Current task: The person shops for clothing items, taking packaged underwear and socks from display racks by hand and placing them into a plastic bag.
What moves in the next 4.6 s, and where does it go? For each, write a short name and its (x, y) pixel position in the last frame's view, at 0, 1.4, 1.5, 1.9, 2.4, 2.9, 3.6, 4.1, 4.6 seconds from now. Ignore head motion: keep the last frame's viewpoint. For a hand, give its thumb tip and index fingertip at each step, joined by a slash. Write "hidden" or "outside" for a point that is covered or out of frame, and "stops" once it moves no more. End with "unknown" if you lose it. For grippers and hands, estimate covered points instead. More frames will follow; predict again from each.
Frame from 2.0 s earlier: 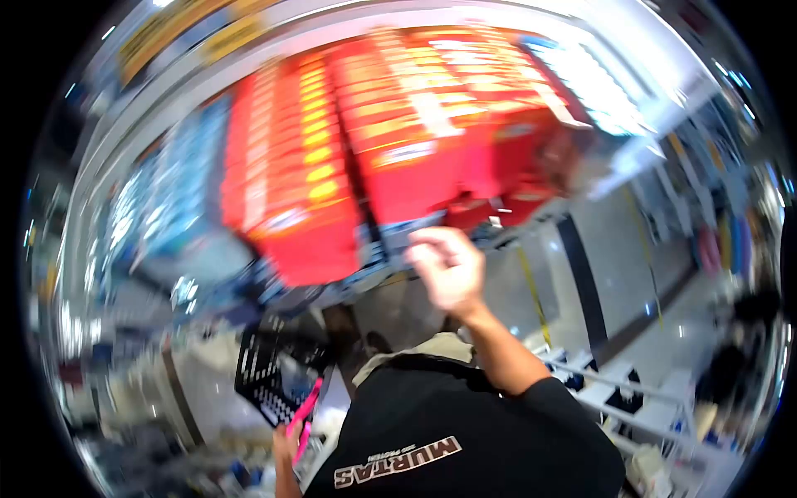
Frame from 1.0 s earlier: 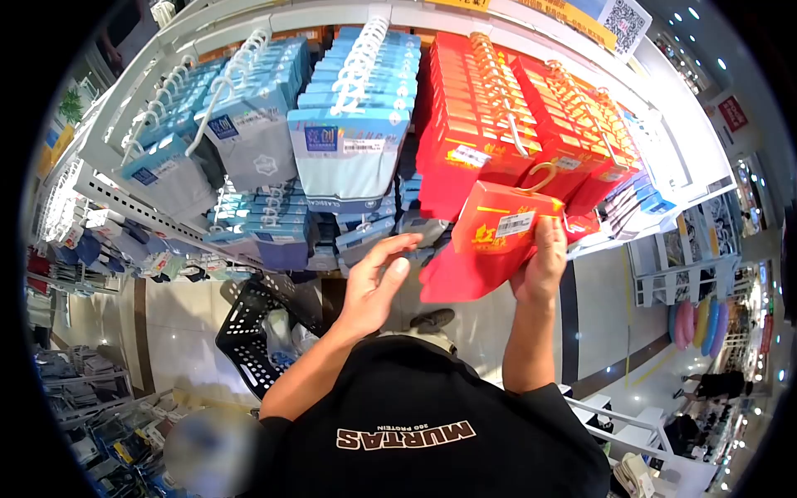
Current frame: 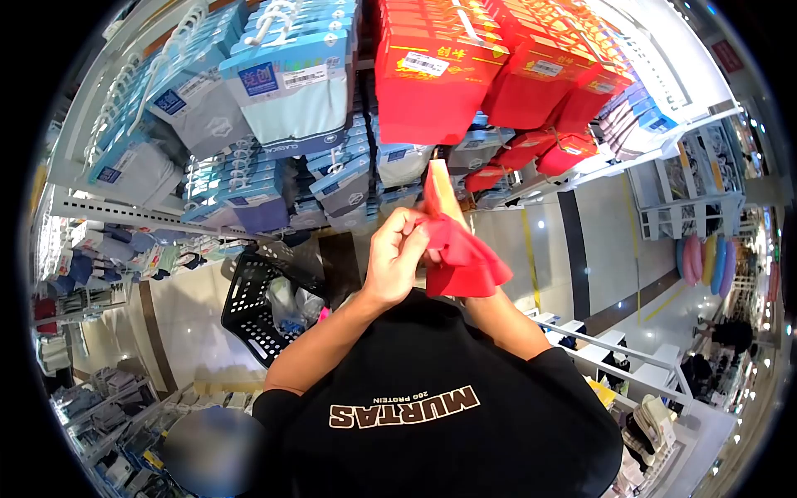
red underwear pack: (457, 243) (438, 109) stops
light blue underwear pack with navy waistband: (293, 102) (293, 102) (302, 94) (309, 94) (399, 236) (409, 238) (428, 238) (426, 236) (387, 227)
left hand: (426, 229)/(432, 226) (240, 117)/(211, 108) (256, 106)/(228, 96) (254, 120)/(260, 111) (361, 242)/(370, 233) (381, 274)/(385, 269) (409, 272)/(417, 263) (428, 246)/(414, 257) (360, 269)/(369, 267)
right hand: (452, 200)/(433, 222) (481, 100)/(506, 85) (491, 122)/(513, 106) (492, 176)/(496, 164) (405, 211)/(409, 188) (418, 211)/(422, 202) (447, 197)/(446, 187) (409, 203)/(377, 211) (402, 193)/(402, 177)

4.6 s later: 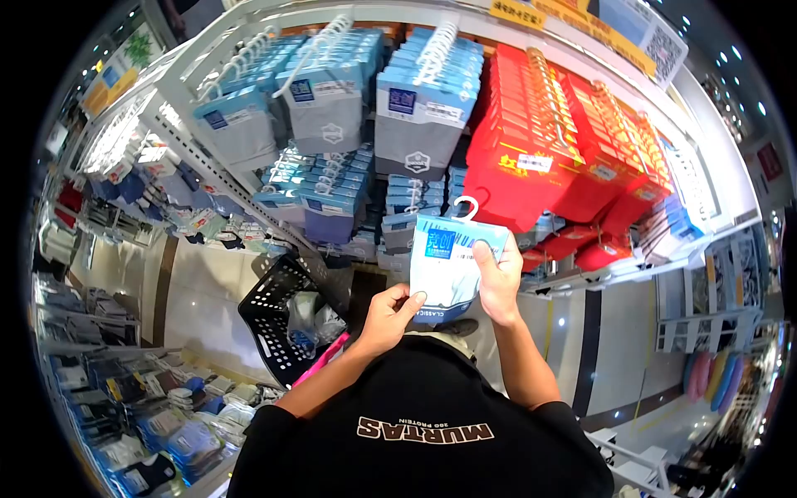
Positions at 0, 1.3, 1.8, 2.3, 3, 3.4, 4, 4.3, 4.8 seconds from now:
light blue underwear pack with navy waistband: (451, 268) (423, 145) stops
gray underwear pack with dark waistband: (400, 232) (410, 229) (431, 293) (441, 287) (436, 283) (420, 232) (411, 233) stops
left hand: (416, 294)/(423, 296) (400, 233)/(391, 222) (408, 268)/(414, 265) (429, 296)/(433, 290) (410, 287)/(415, 282) (344, 282)/(363, 273) (274, 478)/(246, 484) (391, 292)/(390, 273) (402, 302)/(400, 293)
right hand: (478, 241)/(478, 230) (457, 288)/(476, 265) (454, 273)/(462, 255) (462, 259)/(438, 265) (456, 258)/(441, 258) (427, 226)/(432, 218) (426, 233)/(432, 228) (469, 242)/(481, 235) (474, 226)/(487, 219)

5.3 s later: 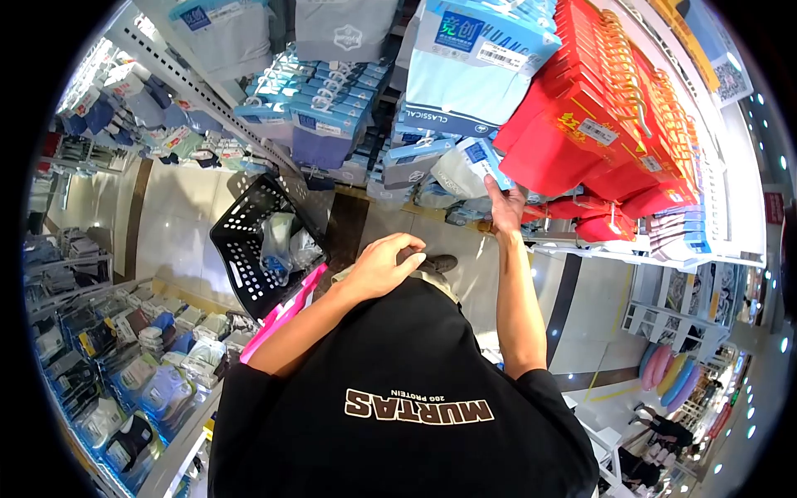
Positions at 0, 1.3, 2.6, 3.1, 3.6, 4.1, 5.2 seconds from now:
black shopping basket with pink handle: (269, 245) (269, 245) (269, 245) (267, 240) (265, 253) (271, 261) (232, 250)
white underwear pack: (468, 168) (458, 234) (478, 176) (475, 165) stops
left hand: (420, 257)/(419, 246) (444, 252)/(443, 253) (342, 264)/(342, 261) (308, 303)/(300, 292) (299, 306)/(288, 300) (312, 295)/(300, 293) (244, 251)/(231, 245)
right hand: (489, 178)/(495, 171) (485, 219)/(468, 216) (509, 173)/(512, 171) (498, 197)/(498, 196) (439, 229)/(437, 229) (553, 418)/(550, 420) (520, 470)/(507, 495)

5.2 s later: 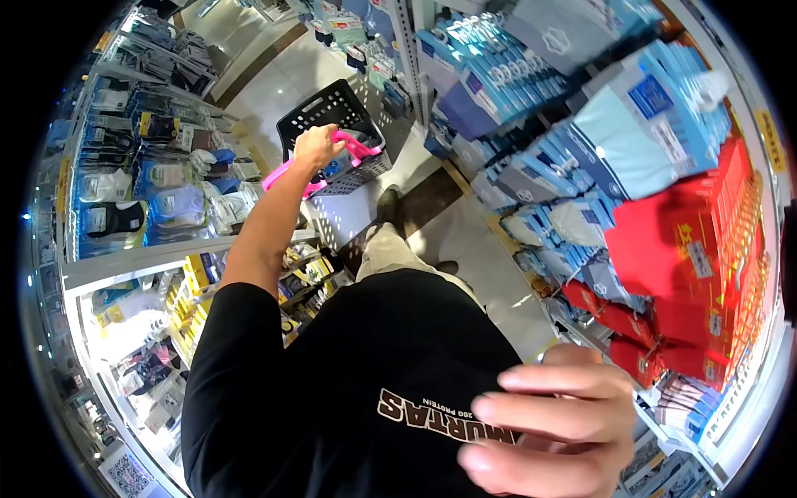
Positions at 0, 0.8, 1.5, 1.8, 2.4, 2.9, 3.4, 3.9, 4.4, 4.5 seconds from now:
black shopping basket with pink handle: (334, 137) (318, 99) stops
indigo underwear pack: (473, 106) (468, 100) (432, 111) (405, 117) (410, 92) (449, 87) (442, 81) (438, 74) (453, 78) (451, 75)
left hand: (344, 144)/(336, 131) (319, 94)/(313, 92) (396, 98)/(400, 111) (393, 103)/(391, 119) (365, 67)/(367, 67) (153, 11)/(157, 10) outside (174, 3)/(186, 1) (180, 9)/(185, 23) (166, 22)/(176, 26)
right hand: (478, 491)/outside (482, 110)/(501, 117) (480, 109)/(491, 104) (446, 107)/(417, 109) (468, 111)/(463, 108) (492, 102)/(509, 110) (491, 102)/(505, 110) (488, 99)/(503, 104) (497, 103)/(511, 113) (489, 103)/(514, 118)

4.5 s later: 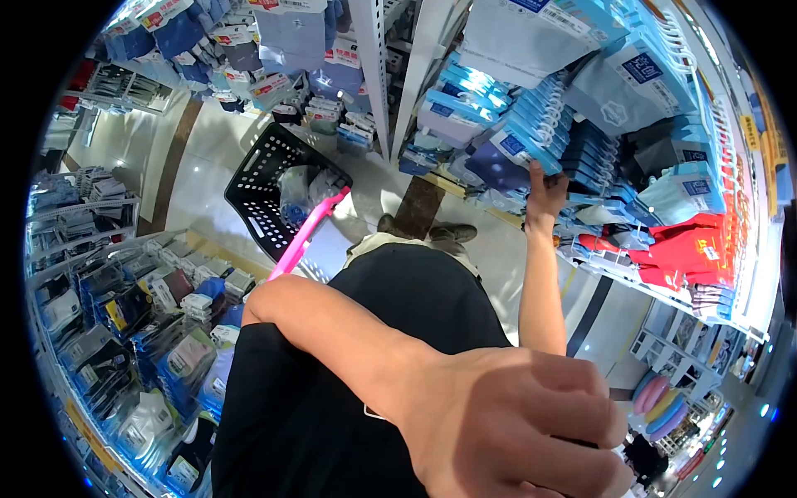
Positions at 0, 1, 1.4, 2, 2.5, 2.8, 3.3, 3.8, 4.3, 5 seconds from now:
gray underwear pack with hexagon logo: (626, 90) (627, 90) (633, 107) (551, 196) (504, 208) (498, 207) (587, 166) (623, 90) (639, 96) (639, 96)
pale gray underwear pack: (526, 35) (526, 35) (526, 35) (526, 35) (526, 35) (526, 35) (526, 35) (526, 35) (526, 35) (566, 72)
left hand: (579, 496)/(588, 477) (539, 437)/(526, 432) (505, 283)/(511, 288) (498, 209)/(509, 197) (518, 229)/(515, 219) (515, 228)/(506, 216) (475, 211)/(480, 198) (418, 203)/(423, 196) (327, 177)/(328, 172) (400, 184)/(405, 176)
right hand: (534, 164)/(548, 162) (644, 90)/(674, 98) (680, 130)/(684, 118) (597, 191)/(611, 164) (501, 199)/(476, 194) (486, 209)/(463, 202) (634, 182)/(638, 169) (671, 113)/(677, 107) (559, 111)/(620, 93) (628, 96)/(619, 75)

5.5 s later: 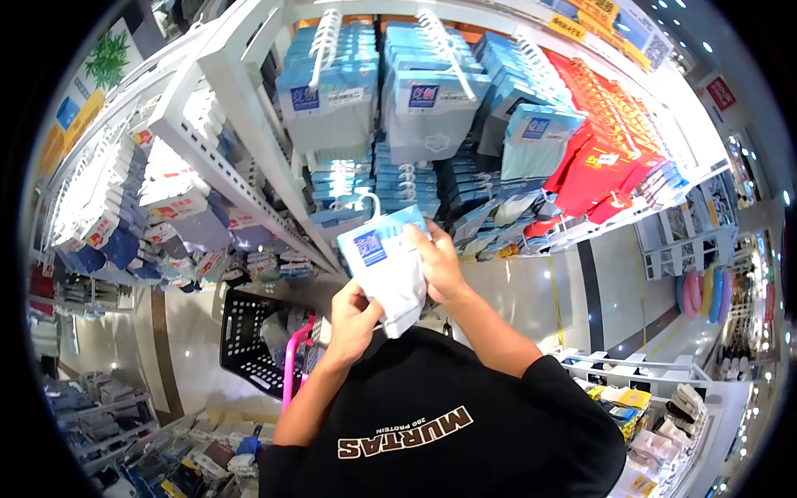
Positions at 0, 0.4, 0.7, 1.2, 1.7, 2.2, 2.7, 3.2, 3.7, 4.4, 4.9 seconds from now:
pale gray underwear pack: (389, 268) (411, 268) (399, 272) (373, 196) (321, 114) (333, 122) stops
pale lavender underwear pack: (336, 225) (336, 225) (336, 225) (336, 225) (336, 225) (336, 225) (349, 243) (367, 280) (375, 280) (356, 234) (347, 226)
left hand: (386, 292)/(387, 272) (406, 266)/(412, 270) (384, 273)/(395, 275) (340, 274)/(344, 269) (314, 298)/(316, 293) (317, 298)/(320, 295) (305, 296)/(306, 291) (348, 286)/(355, 280) (368, 286)/(374, 291) (308, 306)/(304, 301) (294, 355)/(283, 352)
right hand: (407, 229)/(399, 222) (400, 253)/(384, 260) (408, 242)/(395, 245) (387, 173)/(406, 154) (345, 131)/(357, 116) (354, 225)/(351, 202) (350, 243)/(347, 226) (365, 235)/(352, 246) (355, 277)/(333, 285) (359, 223)/(361, 205) (352, 227)/(353, 209)

